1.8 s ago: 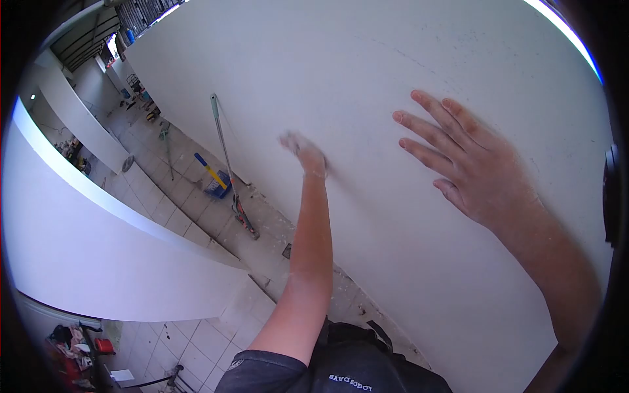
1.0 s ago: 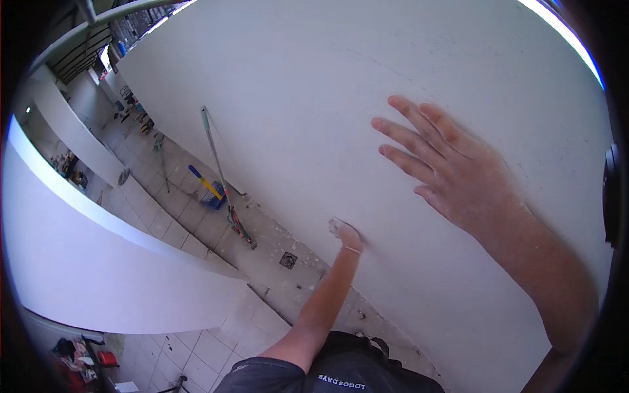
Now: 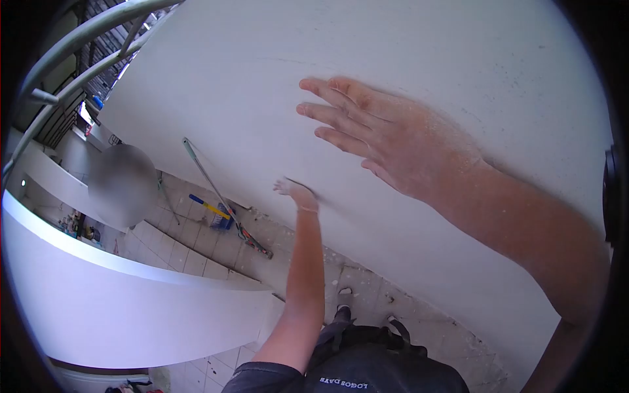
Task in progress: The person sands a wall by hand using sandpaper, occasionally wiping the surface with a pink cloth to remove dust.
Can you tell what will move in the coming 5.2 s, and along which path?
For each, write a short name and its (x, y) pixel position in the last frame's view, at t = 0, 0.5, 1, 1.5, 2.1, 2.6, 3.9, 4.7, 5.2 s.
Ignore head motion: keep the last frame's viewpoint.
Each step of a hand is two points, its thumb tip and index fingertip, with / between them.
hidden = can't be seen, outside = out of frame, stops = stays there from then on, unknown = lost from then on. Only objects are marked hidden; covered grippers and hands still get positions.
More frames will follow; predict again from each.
gray sandpaper sheet: (293, 185) (285, 283) (271, 308) (303, 288) (364, 286) (423, 288) (539, 305) (496, 306) (496, 306)
left hand: (282, 176)/(277, 180) (275, 276)/(283, 268) (253, 307)/(267, 298) (288, 282)/(300, 276) (355, 278)/(362, 276) (425, 268)/(436, 273) (497, 272)/(536, 284) (498, 270)/(531, 266) (500, 271)/(534, 260)
right hand: (370, 161)/(331, 130) (283, 164)/(257, 146) (326, 196)/(299, 186) (424, 237)/(406, 222) (458, 270)/(472, 261) (445, 320)/(448, 288) (539, 292)/(554, 301) (496, 297)/(506, 310) (496, 301)/(504, 313)

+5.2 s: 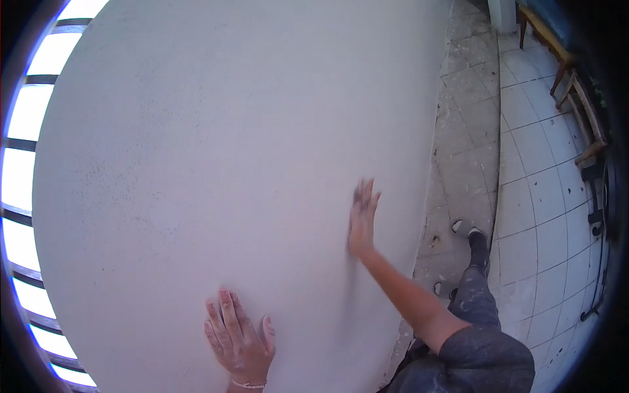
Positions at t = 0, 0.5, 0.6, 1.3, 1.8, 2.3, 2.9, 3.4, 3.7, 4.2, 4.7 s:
gray sandpaper sheet: (359, 200) (354, 177) (336, 167) (319, 241) (311, 239) (289, 257) (326, 208) (336, 214) (275, 219) (244, 246) (223, 223)
left hand: (260, 318)/(225, 295) (262, 314)/(233, 289) (269, 317)/(235, 291) (289, 332)/(250, 294) (282, 323)/(256, 290) (273, 326)/(256, 297) (288, 320)/(280, 293) (288, 322)/(273, 295) (289, 327)/(247, 326) (290, 347)/(256, 358) (317, 345)/(306, 355)
right hand: (353, 205)/(363, 181) (345, 180)/(354, 155) (319, 171)/(331, 142) (302, 268)/(294, 240) (292, 268)/(283, 234) (272, 293)/(251, 268) (322, 214)/(332, 171) (327, 220)/(331, 187) (261, 235)/(265, 191) (223, 261)/(212, 216) (212, 235)/(195, 192)

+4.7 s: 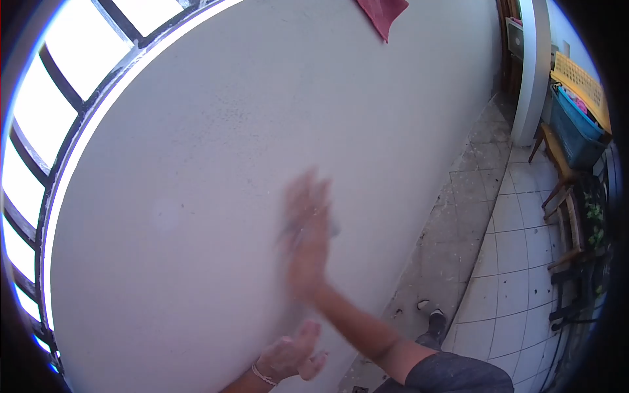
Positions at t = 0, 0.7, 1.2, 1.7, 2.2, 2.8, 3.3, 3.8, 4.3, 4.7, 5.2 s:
gray sandpaper sheet: (311, 224) (320, 261) (297, 204) (370, 135) (387, 127) (399, 124) (389, 147) (389, 116) (405, 120) (409, 142) (407, 140)
left hand: (322, 353)/(328, 352) (324, 352)/(344, 360) (292, 311)/(305, 287) (338, 206)/(339, 163) (341, 215)/(335, 175) (339, 216)/(338, 178) (340, 216)/(337, 181) (342, 215)/(343, 183) (343, 210)/(347, 177) unknown
right hand: (291, 230)/(298, 191) (301, 275)/(284, 265) (269, 244)/(248, 214) (353, 144)/(358, 112) (380, 121)/(382, 104) (380, 136)/(378, 115) (379, 182)/(371, 153) (381, 132)/(371, 115) (401, 124)/(406, 113) (403, 142)/(409, 136) (404, 137)/(409, 132)

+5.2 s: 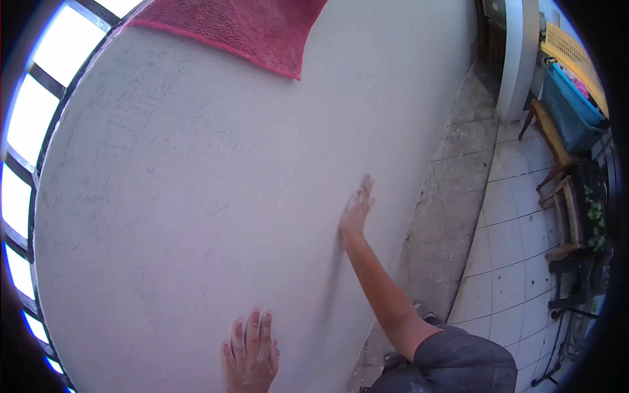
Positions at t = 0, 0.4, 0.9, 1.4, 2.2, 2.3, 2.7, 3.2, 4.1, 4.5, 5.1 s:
gray sandpaper sheet: (362, 193) (357, 221) (347, 240) (335, 259) (327, 187) (317, 240) (319, 201) (318, 151) (345, 158) (347, 218) (355, 301)
left hand: (271, 342)/(266, 313) (266, 343)/(262, 316) (265, 345)/(263, 318) (265, 347)/(263, 320) (273, 346)/(269, 319) (273, 348)/(269, 320) (263, 348)/(271, 319) (266, 351)/(270, 322) (266, 349)/(269, 322) (265, 348)/(274, 322) (294, 326)/(278, 301)
right hand: (357, 192)/(365, 177) (353, 224)/(364, 206) (341, 246)/(352, 224) (330, 269)/(340, 244) (312, 203)/(319, 170) (297, 272)/(293, 238) (297, 223)/(304, 185) (295, 172)/(301, 132) (333, 172)/(345, 148) (337, 229)/(350, 203) (355, 325)/(335, 307)

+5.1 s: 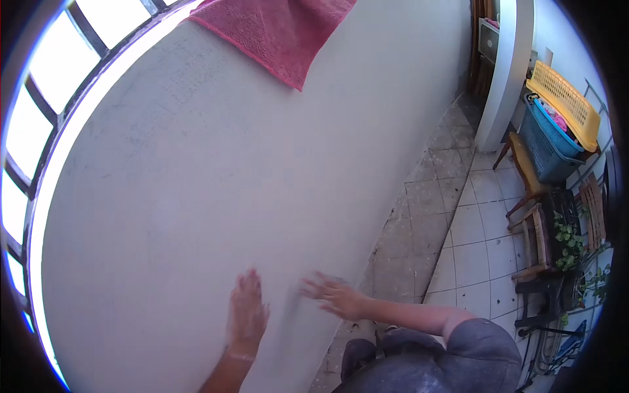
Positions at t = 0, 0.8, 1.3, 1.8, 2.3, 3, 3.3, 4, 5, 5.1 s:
gray sandpaper sheet: (320, 286) (392, 276) (285, 224) (328, 131) (350, 140) (346, 93) (359, 113) (356, 82) (346, 108) (358, 122)
left hand: (264, 303)/(254, 274) (272, 385)/(259, 374) outside (214, 281)/(176, 314) (239, 254)/(196, 276) unknown
right hand: (319, 308)/(302, 290) (391, 294)/(397, 271) (274, 222)/(294, 202) (319, 133)/(324, 114) (340, 138)/(348, 132) (338, 99)/(343, 85) (359, 114)/(363, 104) (349, 82)/(355, 74) (340, 115)/(343, 98) (354, 124)/(359, 110)

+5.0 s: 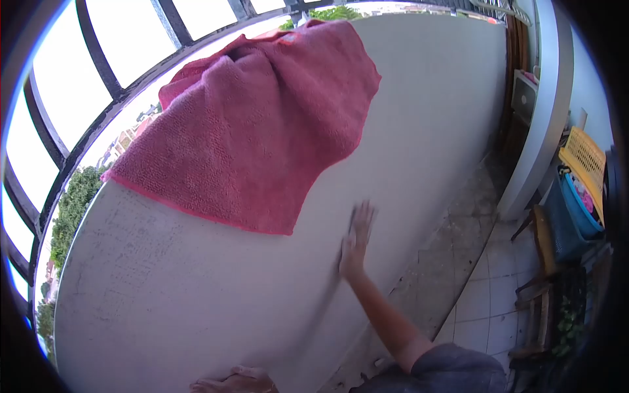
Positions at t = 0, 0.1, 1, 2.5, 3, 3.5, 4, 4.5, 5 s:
gray sandpaper sheet: (359, 221) (373, 227) (384, 213) (386, 181) (400, 294) (447, 316) (440, 337) (431, 224) (323, 225)
left hand: (236, 369)/(196, 384) (235, 366)/(197, 380) (233, 365)/(201, 379) (228, 368)/(200, 376) (238, 353)/(207, 353) (351, 215)/(357, 180) (373, 241)/(386, 220) (368, 253)/(379, 235) (366, 255)/(370, 237)
right hand: (349, 232)/(358, 205) (367, 231)/(377, 210) (377, 215)/(389, 200) (383, 185)/(392, 170) (399, 301)/(400, 287) (450, 313)/(449, 309) (446, 331)/(439, 333) (426, 244)/(431, 217) (311, 275)/(293, 236)

